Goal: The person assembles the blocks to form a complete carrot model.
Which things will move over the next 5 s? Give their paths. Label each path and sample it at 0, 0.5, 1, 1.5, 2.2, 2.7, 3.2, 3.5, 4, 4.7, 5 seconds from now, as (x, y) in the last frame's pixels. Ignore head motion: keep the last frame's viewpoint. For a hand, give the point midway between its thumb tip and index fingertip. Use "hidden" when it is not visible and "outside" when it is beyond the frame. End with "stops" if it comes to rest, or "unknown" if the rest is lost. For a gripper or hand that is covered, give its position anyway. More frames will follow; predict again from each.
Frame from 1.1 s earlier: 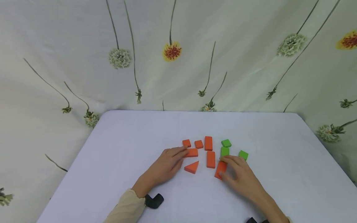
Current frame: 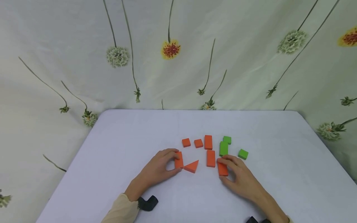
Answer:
orange rectangular block: (178, 160) (177, 172) (187, 184) (197, 187) (191, 181) (187, 176) (186, 175) (186, 173) (184, 173) (182, 167) (183, 167)
orange rectangular block: (223, 167) (222, 169) (215, 173) (211, 176) (201, 181) (196, 176) (195, 175) (195, 173) (193, 173) (191, 167) (191, 167)
left hand: (173, 164) (172, 175) (182, 188) (192, 191) (186, 185) (181, 180) (181, 177) (181, 176) (178, 175) (175, 169) (175, 169)
right hand: (212, 168) (211, 170) (205, 174) (200, 178) (190, 183) (186, 178) (186, 177) (187, 177) (184, 176) (182, 171) (183, 171)

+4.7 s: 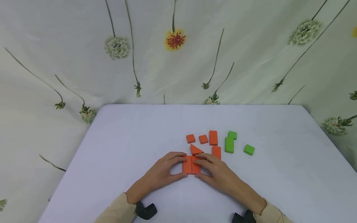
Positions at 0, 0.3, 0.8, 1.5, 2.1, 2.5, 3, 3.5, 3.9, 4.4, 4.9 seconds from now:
orange rectangular block: (216, 153) (216, 153) (216, 153) (217, 153) (216, 154) (210, 158) (207, 163) (205, 164) stops
right hand: (188, 169) (188, 169) (190, 169) (208, 153) (208, 154) (201, 158) (198, 163) (196, 165) (196, 166) (196, 163) (198, 151)

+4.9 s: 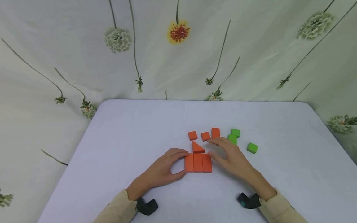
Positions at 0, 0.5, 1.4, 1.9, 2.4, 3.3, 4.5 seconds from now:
small orange square block: (192, 136) (192, 136) (193, 136) (196, 134) (201, 142) (198, 165) (195, 176)
right hand: (201, 148) (195, 138) (188, 136) (190, 135) (196, 142) (194, 166) (190, 179)

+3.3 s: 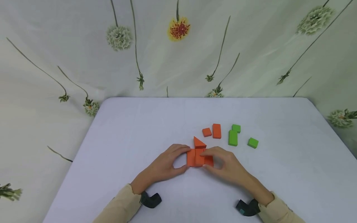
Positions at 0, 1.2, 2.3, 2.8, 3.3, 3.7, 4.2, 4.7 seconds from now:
small orange square block: (200, 160) (196, 171) stops
right hand: (195, 161) (192, 174) (193, 172) (193, 162) (199, 143) (201, 133) stops

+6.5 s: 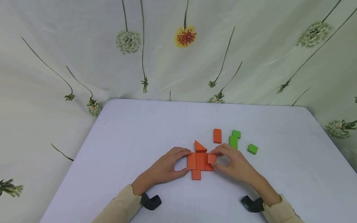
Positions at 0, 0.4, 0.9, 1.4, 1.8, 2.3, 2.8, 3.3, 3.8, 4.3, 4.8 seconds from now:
small orange square block: (212, 159) (208, 167) (206, 174) stops
right hand: (203, 160) (201, 168) (199, 175) (198, 176) (198, 176) (198, 171) (205, 151) (209, 140) stops

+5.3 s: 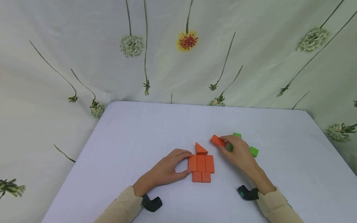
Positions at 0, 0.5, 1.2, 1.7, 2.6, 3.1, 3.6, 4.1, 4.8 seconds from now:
orange rectangular block: (218, 142) (217, 148) (210, 165) (205, 178) (203, 187) stops
right hand: (213, 143) (213, 150) (204, 166) (198, 178) (196, 188) (196, 189) (197, 190) (197, 188) (198, 164)

